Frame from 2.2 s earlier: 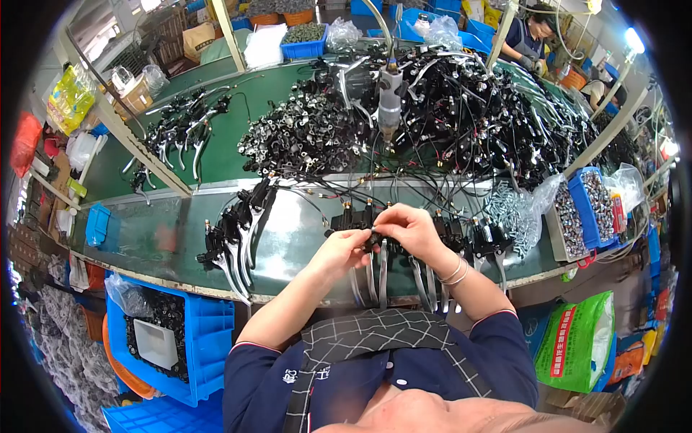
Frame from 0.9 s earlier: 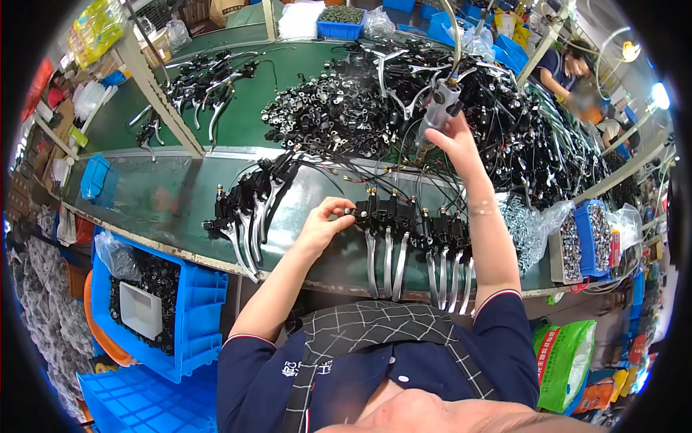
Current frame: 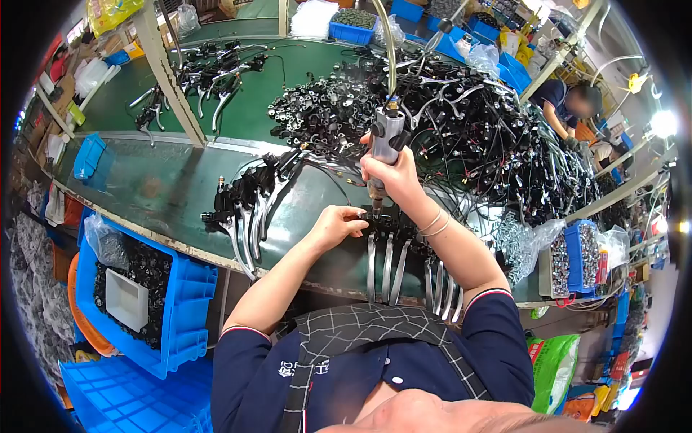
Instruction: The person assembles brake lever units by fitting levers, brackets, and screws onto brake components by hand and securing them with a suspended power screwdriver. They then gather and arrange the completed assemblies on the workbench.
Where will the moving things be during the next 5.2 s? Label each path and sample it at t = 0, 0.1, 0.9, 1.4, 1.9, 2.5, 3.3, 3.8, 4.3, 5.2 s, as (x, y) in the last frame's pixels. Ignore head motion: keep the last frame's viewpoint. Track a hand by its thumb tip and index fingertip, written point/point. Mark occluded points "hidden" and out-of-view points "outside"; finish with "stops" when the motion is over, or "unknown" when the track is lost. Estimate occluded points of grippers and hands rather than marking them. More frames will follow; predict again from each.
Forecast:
gray suspended power screwdriver: (384, 149) (386, 150) (388, 147) (397, 146) (466, 128) (466, 128) (466, 128) (466, 128) (466, 128) (438, 129)
black and silver brake lever unit: (372, 234) (372, 234) (375, 234) (372, 235) (318, 221) stops
small black clamp bracket: hidden hidden hidden hidden hidden hidden (357, 195) (392, 216) (389, 227) (383, 213)
left hand: (365, 225)/(364, 215) (365, 224)/(365, 214) (366, 228)/(367, 219) (364, 230)/(367, 221) (355, 153)/(351, 150) (334, 163)/(329, 162) (354, 204)/(351, 190) (383, 230)/(392, 214) (393, 236)/(394, 227) (380, 218)/(384, 211)
right hand: (365, 161)/(364, 144) (366, 162)/(365, 145) (366, 158)/(369, 143) (372, 156)/(376, 138) (472, 191)/(472, 178) (504, 228)/(503, 225) (437, 211)/(434, 201) (404, 218)/(402, 212) (397, 230)/(399, 223) (423, 144)/(428, 122)

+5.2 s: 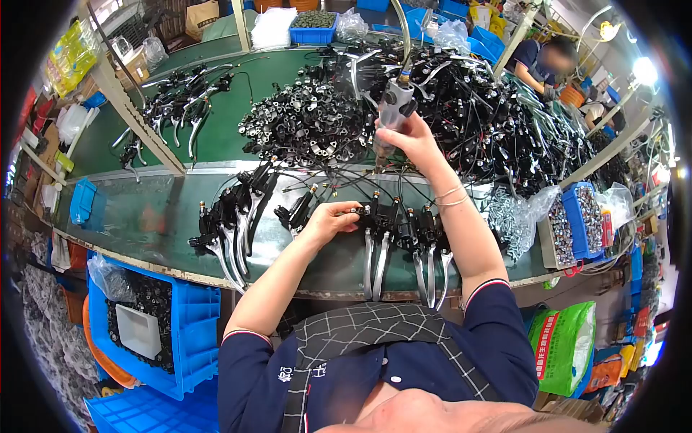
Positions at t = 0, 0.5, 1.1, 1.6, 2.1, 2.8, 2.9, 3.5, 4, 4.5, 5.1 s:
gray suspended power screwdriver: (391, 117) (392, 147) (393, 152) (396, 154) (399, 152) (402, 157) (402, 158) (407, 162) stops
small black clamp bracket: (359, 211) (367, 214) (370, 213) stops
left hand: (356, 217)/(361, 208) (368, 224)/(368, 210) (372, 224)/(369, 211) (371, 225)/(374, 215) stops
right hand: (381, 134)/(385, 111) (371, 158)/(370, 140) (374, 163)/(374, 151) (377, 165)/(376, 150) (379, 162)/(380, 147) (382, 165)/(381, 151) (382, 167)/(381, 153) (386, 169)/(384, 155) (387, 169)/(387, 159) (387, 171)/(387, 161) (388, 171)/(386, 155)

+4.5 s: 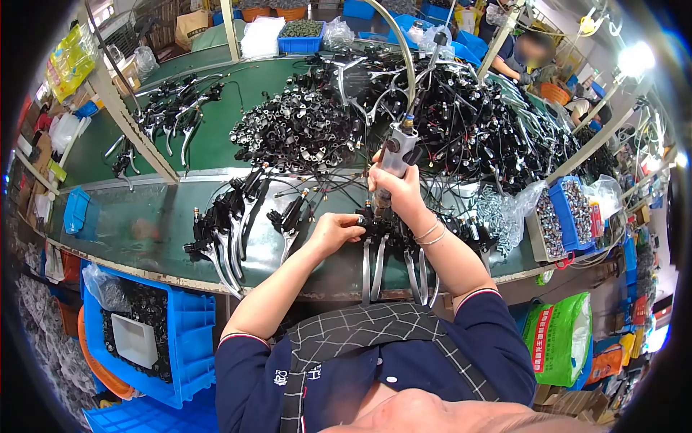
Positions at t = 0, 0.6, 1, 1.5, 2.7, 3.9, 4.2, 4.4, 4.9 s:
gray suspended power screwdriver: (394, 162) (395, 161) (384, 155) (394, 165) (403, 160) (415, 157) (408, 159) (412, 162) (414, 162)
black and silver brake lever unit: (367, 237) (368, 237) (368, 236) (369, 237) (369, 237) (345, 237) stops
small black clamp bracket: (361, 220) (362, 219) (360, 217) (362, 220) (362, 220) (327, 219) hidden hidden hidden
left hand: (361, 231)/(364, 224) (364, 230)/(365, 220) (362, 224)/(363, 214) (363, 229)/(365, 219) (362, 231)/(366, 222) (328, 229)/(329, 215) (352, 219)/(355, 205) (368, 220)/(369, 207) (363, 227)/(363, 212)
right hand: (375, 171)/(375, 162) (375, 171)/(373, 156) (367, 166)/(365, 151) (374, 174)/(373, 159) (383, 168)/(381, 150) (396, 165)/(398, 145) (389, 166)/(390, 147) (394, 170)/(396, 148) (396, 168)/(397, 147)

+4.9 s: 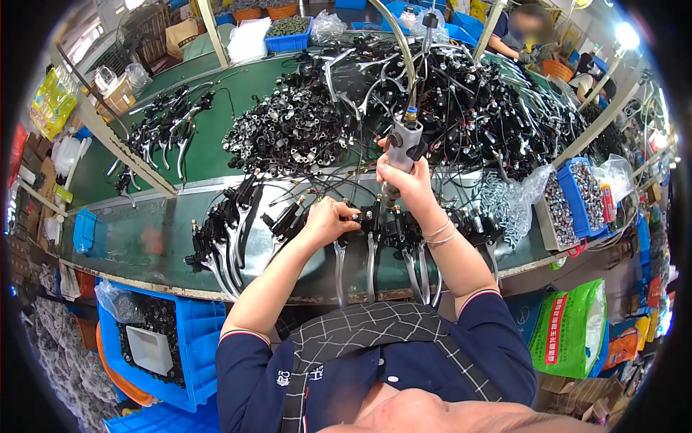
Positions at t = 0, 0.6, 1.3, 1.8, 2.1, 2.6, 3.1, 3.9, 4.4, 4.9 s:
gray suspended power screwdriver: (400, 158) (394, 152) (406, 157) (410, 156) (407, 155) (387, 164) (345, 121) stops
black and silver brake lever unit: (372, 235) (382, 237) stops
left hand: (357, 227)/(356, 213) (373, 230)/(369, 215) (381, 227)/(376, 214) (377, 228)/(372, 217) (380, 231)/(374, 219) (381, 232)/(375, 222) (336, 241)/(331, 223) (346, 243)/(341, 225) (351, 250)/(349, 229) (343, 250)/(342, 230)
right hand: (380, 167)/(381, 144) (374, 168)/(375, 146) (387, 168)/(387, 149) (390, 165)/(390, 149) (387, 167)/(386, 151) (369, 176)/(367, 158) (404, 164)/(423, 136) (352, 279)/(347, 257) (351, 285)/(346, 265) (353, 282)/(348, 259)

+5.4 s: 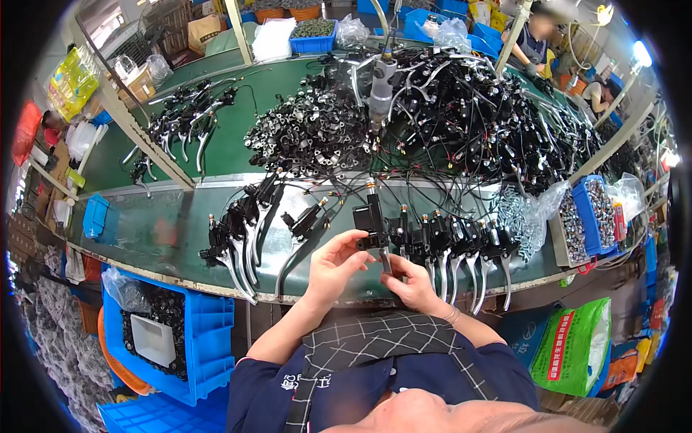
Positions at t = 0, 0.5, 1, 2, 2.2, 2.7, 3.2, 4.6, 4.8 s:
black and silver brake lever unit: (379, 239) (386, 255) (381, 257) (380, 258) (387, 251) (518, 226) (595, 173) (590, 224) (567, 223)
left hand: (366, 255)/(365, 234) (372, 272)/(372, 256) (366, 270)/(367, 255) (364, 273)/(370, 269) (369, 269)/(373, 270) (383, 269)/(387, 269) (387, 270)/(391, 268) (373, 255)/(377, 251) (384, 267)/(388, 266)
right hand: (385, 280)/(382, 258) (406, 294)/(402, 279) (404, 293)/(397, 281) (403, 297)/(399, 283) (409, 292)/(405, 273) (510, 264)/(508, 252) (578, 207)/(583, 196) (568, 276)/(566, 262) (558, 275)/(550, 265)

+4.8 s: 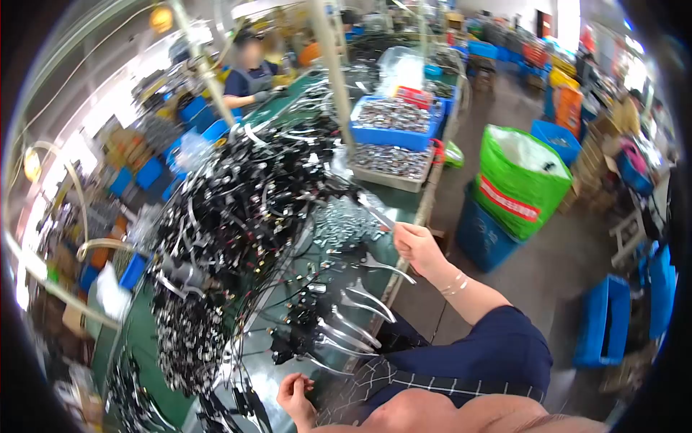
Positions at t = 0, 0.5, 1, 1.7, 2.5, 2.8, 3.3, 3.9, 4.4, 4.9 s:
black and silver brake lever unit: (351, 193) (306, 145) hidden hidden hidden hidden hidden hidden hidden hidden
black and silver brake lever unit: (364, 260) (364, 260) (364, 260) (358, 259) (350, 267) (346, 276) (349, 267) stops
left hand: (298, 379)/(299, 376) (292, 379)/(293, 375) (290, 389)/(290, 386) (318, 344)/(299, 326) (371, 303)/(365, 286) (363, 314)/(355, 294) (358, 315)/(352, 295) (327, 303)/(318, 288) (322, 305)/(317, 295) (323, 299)/(314, 296)
right hand: (397, 229)/(383, 232) (334, 166)/(330, 179) (313, 220)/(308, 219) (354, 261)/(340, 238) (351, 258)/(348, 248) (344, 272)/(341, 263) (359, 307)/(361, 301) (363, 310)/(362, 303) (360, 305)/(363, 297) (359, 303)/(363, 296)

